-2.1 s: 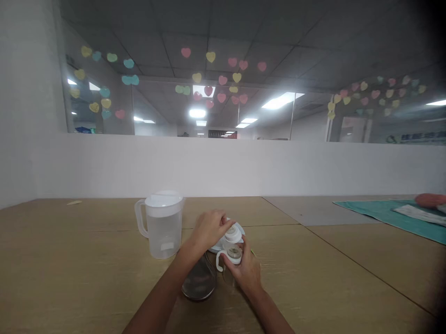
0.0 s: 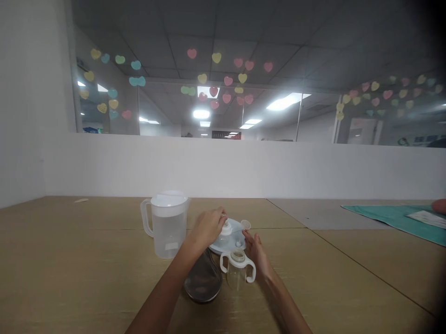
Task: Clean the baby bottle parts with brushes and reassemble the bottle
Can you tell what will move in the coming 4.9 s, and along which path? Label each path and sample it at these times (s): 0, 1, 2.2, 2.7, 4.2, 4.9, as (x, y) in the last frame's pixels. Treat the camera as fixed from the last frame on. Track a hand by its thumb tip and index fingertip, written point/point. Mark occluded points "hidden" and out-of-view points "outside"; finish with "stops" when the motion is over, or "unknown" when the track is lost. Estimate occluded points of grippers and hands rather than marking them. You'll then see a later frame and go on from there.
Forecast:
translucent plastic pitcher: (169, 225) (169, 225) (169, 225) (169, 225) (172, 225) (178, 222)
white screw collar ring: (226, 229) (225, 231) (256, 251) (260, 258) (245, 240) (228, 241)
weighted straw with clear disc top: (243, 231) (237, 240) hidden hidden hidden hidden
clear silicone nipple: (226, 222) (225, 224) hidden (258, 252) hidden hidden
left hand: (226, 216)/(226, 216) (225, 217)/(226, 218) (260, 245)/(260, 243) (264, 247)/(263, 248) (156, 197)/(144, 201) (173, 196)/(167, 188)
right hand: (256, 231)/(242, 230) (252, 234)/(242, 237) (248, 246)/(250, 232) (250, 247)/(268, 237) (248, 241)/(249, 234) (254, 235)/(247, 237)

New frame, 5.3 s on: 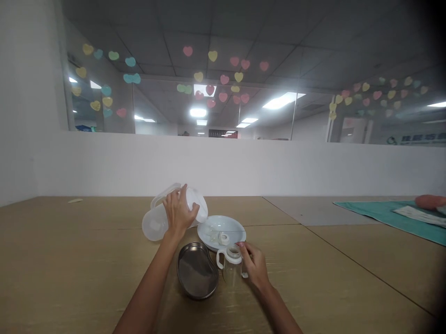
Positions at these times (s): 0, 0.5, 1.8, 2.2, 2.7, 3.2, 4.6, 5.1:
translucent plastic pitcher: (174, 214) (192, 219) (170, 226) (166, 226) (162, 225) stops
weighted straw with clear disc top: hidden hidden hidden hidden hidden hidden (213, 209) (199, 236)
yellow sponge brush with green handle: hidden hidden hidden (252, 250) (252, 250) (252, 250) (238, 229) (239, 231)
left hand: (193, 202)/(186, 185) (201, 200)/(193, 182) (156, 194)/(149, 192) (153, 196)/(141, 194) (200, 200)/(196, 197) (227, 237)/(227, 246) (218, 206)/(218, 206) unknown
right hand: (240, 243)/(235, 248) (239, 245)/(235, 255) (238, 259)/(235, 247) (207, 295)/(207, 293) (202, 286)/(202, 287) (227, 266)/(223, 262) (256, 246)/(247, 233) (257, 247)/(248, 234)

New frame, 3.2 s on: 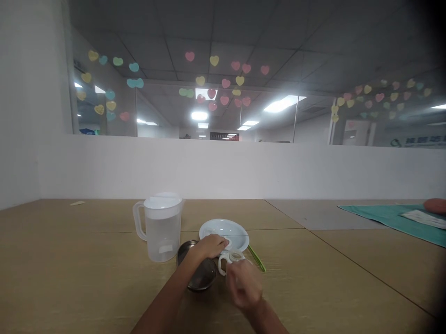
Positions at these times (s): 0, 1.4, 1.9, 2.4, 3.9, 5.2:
weighted straw with clear disc top: hidden (215, 212) (200, 242) (187, 267) (187, 273) (187, 273)
clear bottle cap: (216, 240) (216, 240) (216, 240) (216, 240) (217, 226) hidden
yellow sponge brush with green handle: (254, 255) (240, 233) (241, 236) (241, 237) (241, 237) (245, 231)
left hand: (229, 242)/(229, 250) (220, 210)/(220, 209) unknown
right hand: (229, 272)/(224, 268) (259, 251)/(250, 238) (260, 252)/(251, 239) (260, 252)/(251, 240) (260, 252)/(251, 239) (263, 249)/(257, 238)

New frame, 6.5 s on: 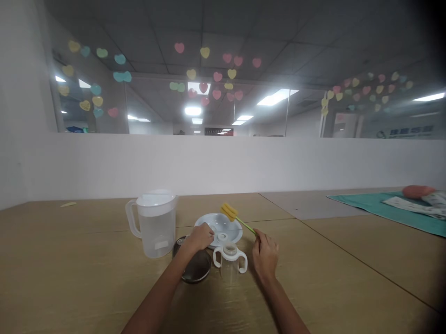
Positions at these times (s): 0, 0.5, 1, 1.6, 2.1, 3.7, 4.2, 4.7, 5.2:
clear baby bottle with white handles: (230, 263) (230, 263) (230, 263) (230, 263) (230, 263) (230, 263) (232, 261) (227, 244) (209, 218)
white screw collar ring: (222, 238) (222, 238) (222, 238) (216, 236) (210, 236) (194, 261) stops
clear silicone nipple: hidden (210, 219) (193, 261) (193, 261) (193, 261) hidden hidden hidden hidden
yellow sponge brush with green handle: (243, 224) (238, 231) (244, 234) (236, 238) (234, 239) (241, 232) (256, 228) (272, 223) (245, 229)
left hand: (211, 236)/(213, 234) (209, 216)/(207, 214) (193, 254)/(195, 247) (209, 234)/(210, 237) (209, 233)/(209, 234) (199, 259)/(202, 246) (233, 271)/(241, 240) (232, 249)/(230, 228) (215, 225)/(217, 206)
right hand: (259, 238)/(253, 230) (258, 241)/(250, 236) (263, 244)/(254, 234) (255, 244)/(244, 237) (254, 244)/(242, 239) (261, 245)/(254, 238) unknown

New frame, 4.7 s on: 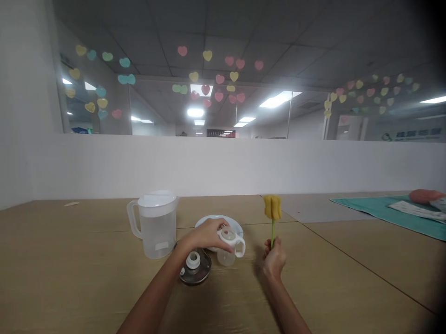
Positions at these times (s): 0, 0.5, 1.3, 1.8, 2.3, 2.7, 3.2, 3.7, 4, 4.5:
clear baby bottle with white handles: (227, 247) (210, 219) (215, 229) (214, 219) (233, 262) (226, 266) stops
weighted straw with clear disc top: (182, 269) (182, 269) (182, 269) (182, 269) (182, 269) (182, 269) (182, 269) (181, 261) (181, 261) (203, 210)
yellow sponge brush with green handle: (272, 226) (243, 232) (236, 237) (255, 233) (244, 246) (243, 253) (244, 259) stops
thin wire straw brush: (216, 237) (216, 237) (216, 237) (216, 237) (216, 237) (216, 237) (216, 237) (216, 237) (229, 230) (232, 228)
left hand: (232, 251)/(230, 230) (215, 227)/(217, 208) (216, 232)/(225, 222) (219, 224)/(217, 206) (241, 273)/(240, 250) (232, 274)/(231, 253) (194, 243)/(188, 243) (186, 257)/(188, 255) (185, 249)/(185, 246) (202, 214)/(205, 212)
right hand: (277, 236)/(265, 243) (259, 233)/(260, 249) (246, 239)/(249, 247) (267, 243)/(264, 243) (244, 255)/(247, 257) (244, 255)/(246, 262) (243, 241)/(241, 234) (238, 241)/(238, 234) (240, 241)/(238, 236) (249, 236)/(249, 237)

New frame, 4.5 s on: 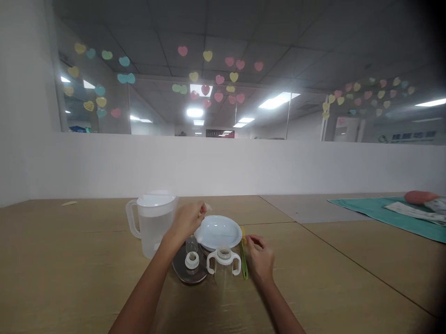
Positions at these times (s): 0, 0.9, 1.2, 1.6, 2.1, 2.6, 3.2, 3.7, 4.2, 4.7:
weighted straw with clear disc top: (203, 210) (216, 217) (216, 216) (221, 222) (225, 224) (221, 225) (218, 215) (231, 221) (223, 217) (225, 213)
left hand: (202, 214)/(204, 212) (212, 217)/(218, 215) (212, 216)/(217, 215) (217, 222)/(223, 221) (224, 225)/(230, 225) (232, 233)/(241, 235) (225, 226)/(234, 230) (236, 237)/(243, 238) (227, 221)/(233, 222) (227, 215)/(231, 218)
right hand: (248, 236)/(248, 237) (258, 234)/(262, 236) (260, 235)/(264, 236) (257, 234)/(260, 236) (250, 237)/(249, 237) (243, 240)/(243, 238) (243, 236)/(239, 230) (245, 237)/(241, 231) (256, 237)/(254, 230) (259, 238)/(257, 230)

